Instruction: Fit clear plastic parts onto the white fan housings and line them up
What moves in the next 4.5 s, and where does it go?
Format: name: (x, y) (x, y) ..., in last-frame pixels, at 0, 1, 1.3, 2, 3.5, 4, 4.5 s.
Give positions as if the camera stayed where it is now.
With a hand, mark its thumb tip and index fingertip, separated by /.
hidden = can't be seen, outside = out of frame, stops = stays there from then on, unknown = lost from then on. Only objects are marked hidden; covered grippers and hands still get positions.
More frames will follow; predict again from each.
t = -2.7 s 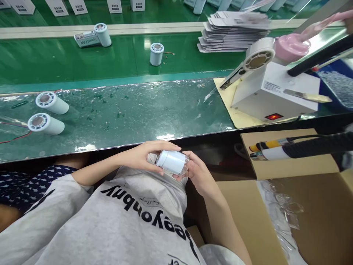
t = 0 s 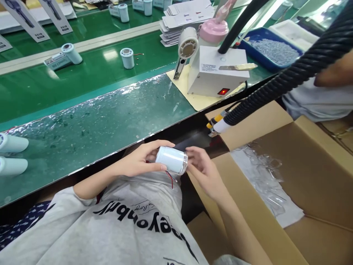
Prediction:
white cylindrical fan housing: (171, 160) (164, 166) (165, 167) (162, 168) (99, 71) stops
clear plastic cover: (184, 163) (175, 171) (178, 169) (175, 169) hidden hidden hidden
white cylindrical fan housing: (12, 166) (12, 166) (12, 166) (12, 166) (12, 166) (29, 162) (65, 155)
left hand: (169, 171)/(177, 149) (158, 183)/(169, 147) (158, 182)/(167, 149) (155, 181)/(165, 155) (40, 112)/(36, 116) (30, 161)/(8, 167) (43, 162)/(57, 149)
right hand: (182, 161)/(181, 154) (166, 180)/(167, 163) (165, 182)/(170, 156) (163, 182)/(169, 154) unknown

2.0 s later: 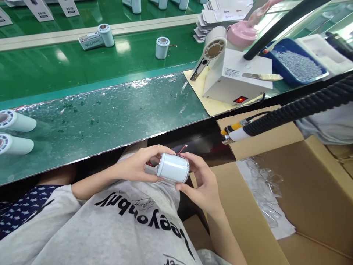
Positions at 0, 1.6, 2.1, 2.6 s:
white cylindrical fan housing: (173, 168) (117, 57) stops
white cylindrical fan housing: (15, 145) (15, 145) (42, 141) (82, 139)
left hand: (164, 180)/(176, 156) (51, 93)/(45, 96) (35, 142)/(12, 145) (52, 145)/(64, 133)

